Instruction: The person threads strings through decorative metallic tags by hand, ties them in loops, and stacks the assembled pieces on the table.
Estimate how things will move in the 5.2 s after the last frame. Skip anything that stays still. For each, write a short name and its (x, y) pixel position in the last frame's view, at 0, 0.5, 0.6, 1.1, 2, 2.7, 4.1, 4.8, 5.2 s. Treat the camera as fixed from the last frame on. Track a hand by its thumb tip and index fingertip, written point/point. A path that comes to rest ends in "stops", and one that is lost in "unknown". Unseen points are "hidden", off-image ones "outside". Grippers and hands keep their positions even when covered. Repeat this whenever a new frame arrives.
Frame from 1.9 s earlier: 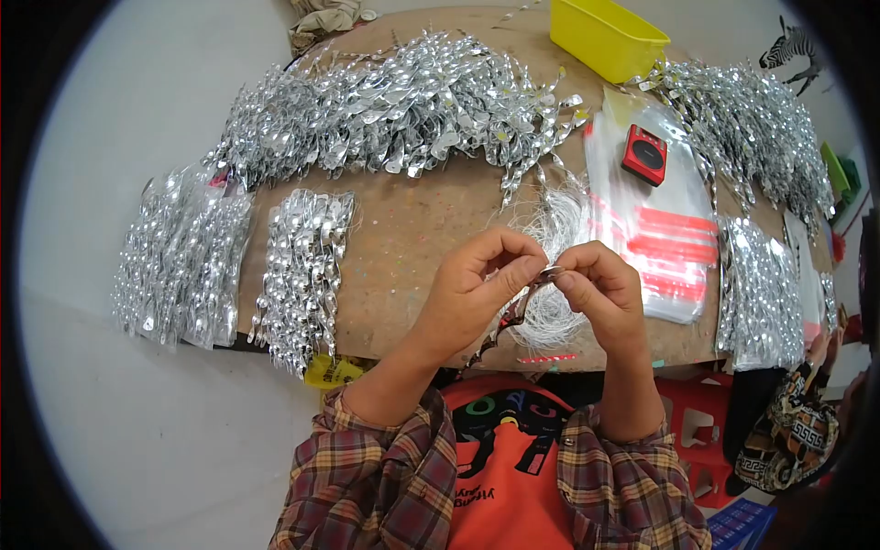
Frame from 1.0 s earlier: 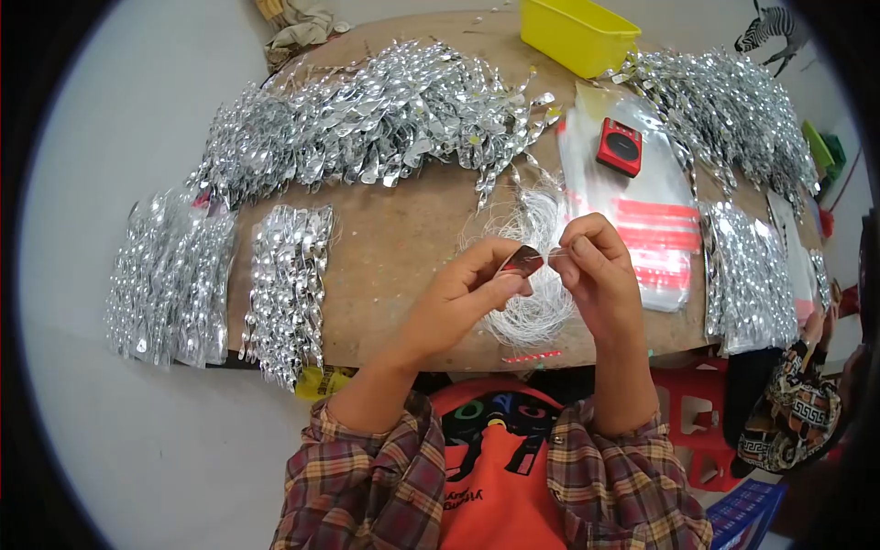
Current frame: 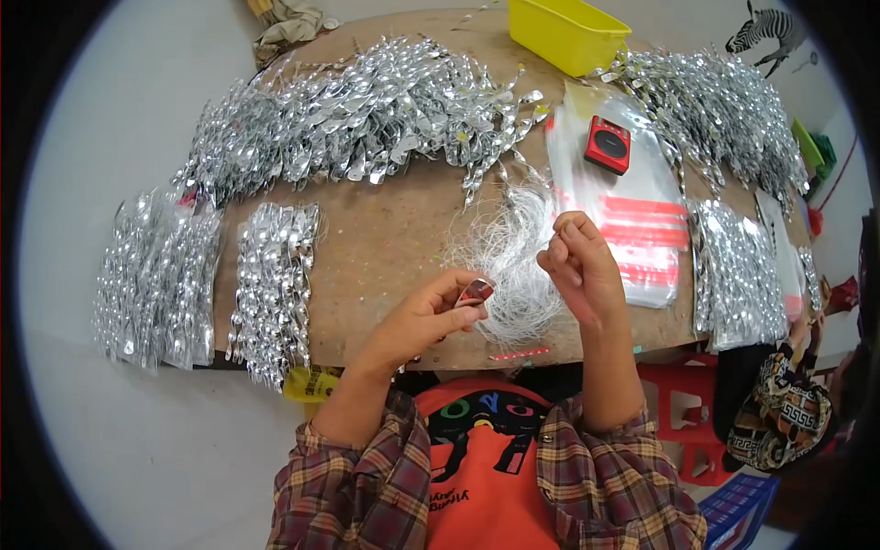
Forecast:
twisted silver metallic tag: (472, 296) (474, 321) hidden hidden hidden (454, 306) (454, 327) (459, 326) hidden
thin white string: (523, 264) (518, 273) (518, 273) (525, 258) (502, 275) (498, 272) (494, 276) (499, 279) (513, 274)
left hand: (479, 315)/(489, 283) (500, 282)/(507, 279) (502, 284)/(506, 283) (493, 282)/(496, 280) (487, 280)/(496, 268) (489, 284)/(490, 277) (481, 274)/(489, 276) (488, 280)/(491, 279) (493, 288)/(497, 280)
right hand: (571, 223)/(563, 227) (533, 261)/(526, 256) (535, 259)/(528, 252) (553, 246)/(550, 225) (512, 279)/(510, 271) (510, 280)/(507, 261) (512, 278)/(509, 269) (510, 277)/(511, 274) (535, 265)/(530, 259)

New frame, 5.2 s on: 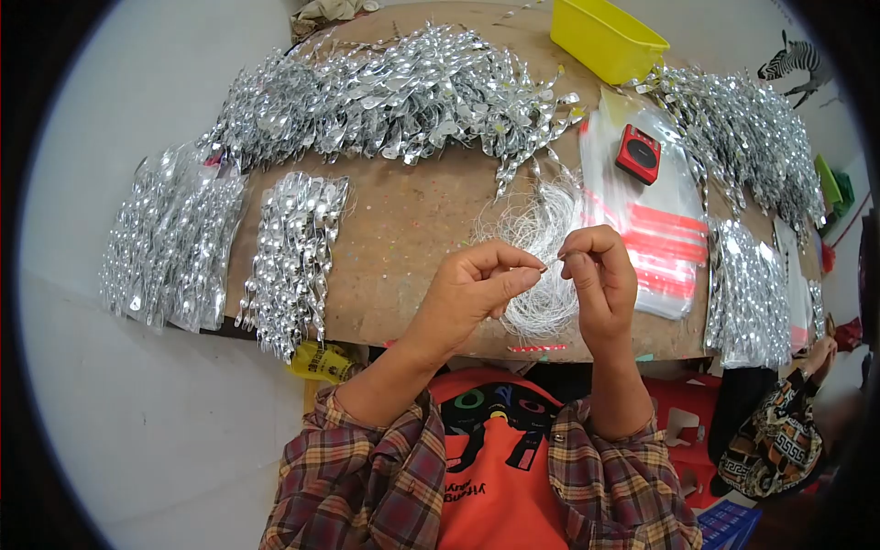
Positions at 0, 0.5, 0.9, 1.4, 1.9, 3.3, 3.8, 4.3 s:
twisted silver metallic tag: hidden hidden hidden (306, 162) (283, 233) hidden (290, 235) (290, 235)
twisted silver metallic tag: hidden hidden hidden hidden hidden (355, 91) (387, 289) (398, 285)
thin white string: (551, 263) (537, 266) (574, 276) hidden hidden hidden hidden hidden
left hand: (532, 274)/(534, 267) (531, 272)/(533, 269) (546, 314)/(558, 304) (313, 200)/(310, 182) (281, 240)/(273, 221) (264, 47)/(265, 54) (362, 198)/(369, 202) (391, 224)/(404, 217)
right hand: (573, 256)/(569, 250) (548, 269)/(548, 259) (594, 222)/(593, 222) (645, 230)/(641, 215) (624, 234)/(619, 223) (538, 301)/(536, 292) (473, 266)/(471, 265) (474, 260)/(473, 255)

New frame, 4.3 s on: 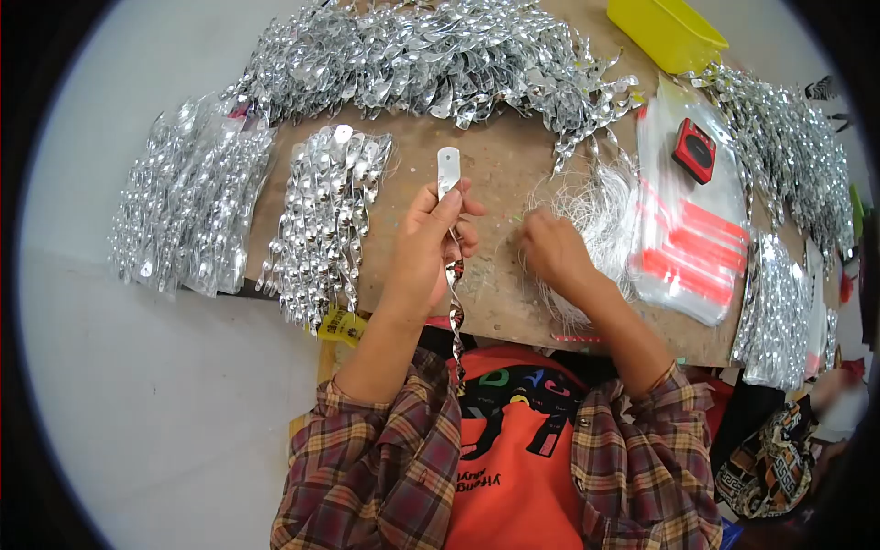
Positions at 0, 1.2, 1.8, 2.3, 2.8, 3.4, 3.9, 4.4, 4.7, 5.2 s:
twisted silver metallic tag: (454, 264) (510, 221) (566, 240) (539, 265) (568, 273) (575, 290) (556, 273) (540, 270) (524, 274) hidden
thin white string: (524, 236) (564, 228) (601, 224) (594, 228) (597, 241) (609, 231) (625, 242) (618, 241) (612, 240) (605, 248)
left hand: (452, 194)/(465, 187) (511, 226)/(527, 214) (565, 260)/(572, 224) (566, 269)/(574, 231) (579, 243)/(588, 228) (603, 255)/(602, 223) (585, 279)/(603, 240) (558, 286)/(572, 253) (545, 288)/(559, 257) (584, 286)/(592, 246)
right hand: (528, 239)/(528, 234) (580, 229)/(584, 223) (610, 245)/(613, 221) (611, 242)/(607, 216) (614, 248)/(609, 233) (620, 233)/(616, 232) (667, 219)/(662, 218) (669, 216)/(664, 217) (666, 212)/(662, 212) (630, 230)/(625, 231)

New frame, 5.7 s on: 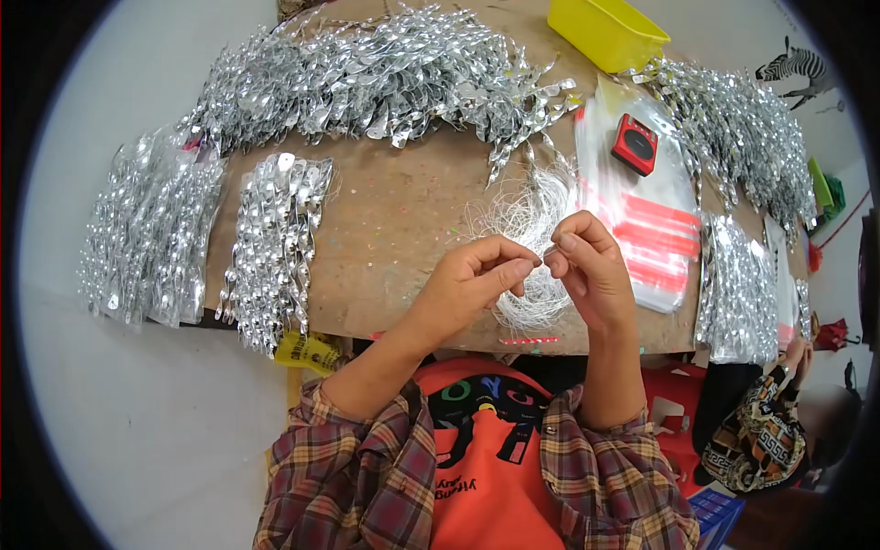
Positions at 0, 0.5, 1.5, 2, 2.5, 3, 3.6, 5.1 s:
thin white string: (545, 256) (533, 251) (520, 252) (513, 255) (508, 256) (517, 263) (513, 261) hidden
left hand: (526, 265)/(532, 267) (509, 260)/(513, 258) (502, 260)/(509, 249) (500, 257)/(505, 252) (499, 264)/(498, 257) (500, 259)/(505, 260) (504, 259)/(507, 257) (296, 200)/(299, 181)
right hand: (564, 235)/(560, 237) (554, 251)/(556, 231) (529, 260)/(526, 250) (523, 261)/(522, 253) (518, 263)/(522, 253) (527, 265)/(528, 255) (525, 264)/(528, 258) (634, 223)/(627, 205)

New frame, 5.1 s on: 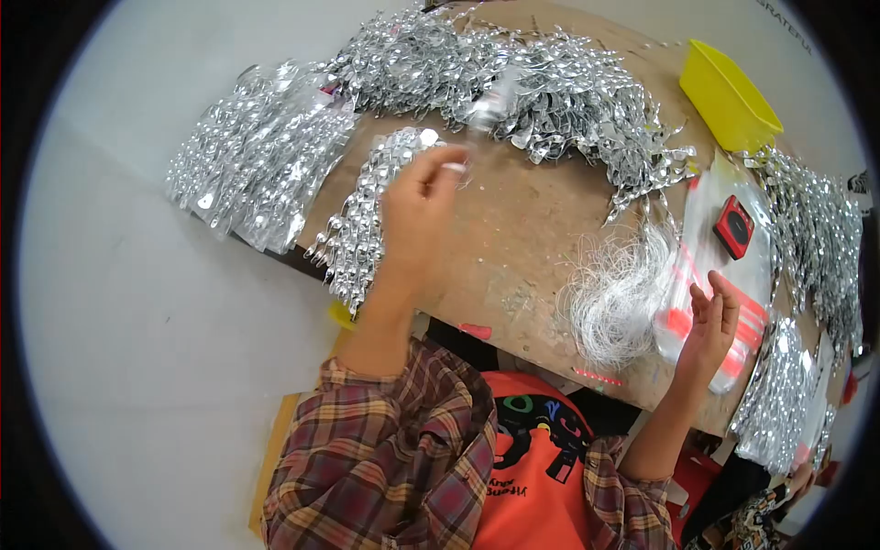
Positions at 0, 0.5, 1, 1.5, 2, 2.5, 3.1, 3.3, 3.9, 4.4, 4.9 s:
twisted silver metallic tag: (474, 131) (381, 184) hidden hidden hidden hidden hidden hidden hidden hidden hidden
twisted silver metallic tag: hidden hidden hidden hidden hidden (526, 137) (437, 148) (528, 248) (583, 327) (587, 324) (603, 313)
thin white string: hidden hidden hidden (577, 267) (603, 296) hidden hidden hidden (636, 302) stops
left hand: (454, 177)/(461, 160) (369, 191)/(367, 172) (574, 276)/(580, 264) (562, 265)/(557, 258) (601, 290)/(596, 281) (521, 142)/(522, 146) (379, 89)/(382, 87) (531, 168)/(529, 166) (616, 291)/(631, 282) (618, 300)/(629, 287) (618, 319)/(632, 300)
right hand: (721, 298)/(720, 280) (700, 299)/(699, 286) (636, 325)/(634, 317) (626, 331)/(624, 323) (608, 305)/(609, 293) (641, 325)/(639, 322) (630, 314)/(628, 312) (628, 318)/(627, 315) (644, 310)/(646, 312) (640, 306)/(642, 308) (640, 302)/(646, 305)

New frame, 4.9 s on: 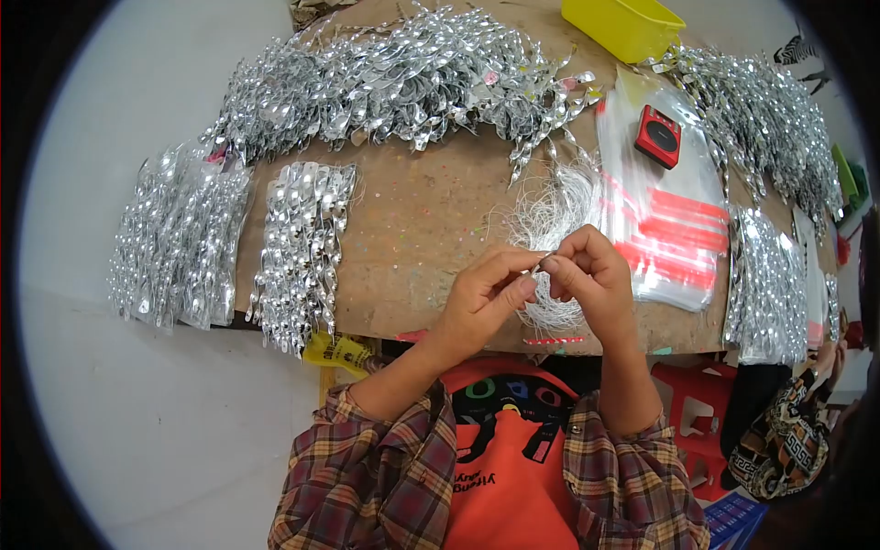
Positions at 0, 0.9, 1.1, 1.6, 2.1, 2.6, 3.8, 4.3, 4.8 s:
twisted silver metallic tag: (512, 286) (507, 317) (503, 312) (527, 286) (403, 325) (391, 338) (398, 318) (398, 342) (488, 351)
thin white string: (545, 257) (546, 269) (539, 255) (573, 260) (571, 254) (565, 256) (538, 264) (561, 261) (540, 299)
left hand: (530, 287)/(541, 261) (531, 275)/(536, 272) (522, 260)/(528, 257) (557, 289)/(564, 253) (515, 298)/(543, 268) (500, 305)/(520, 274) (504, 294)/(523, 264) (510, 304)/(526, 271) (534, 320)/(548, 305)
right hand: (550, 260)/(560, 260) (550, 280)/(557, 271) (558, 270)/(557, 258) (595, 244)/(588, 246) (610, 233)/(604, 238) (613, 227)/(607, 232) (544, 261)/(532, 263) (600, 242)/(593, 244) (545, 268)/(538, 267)

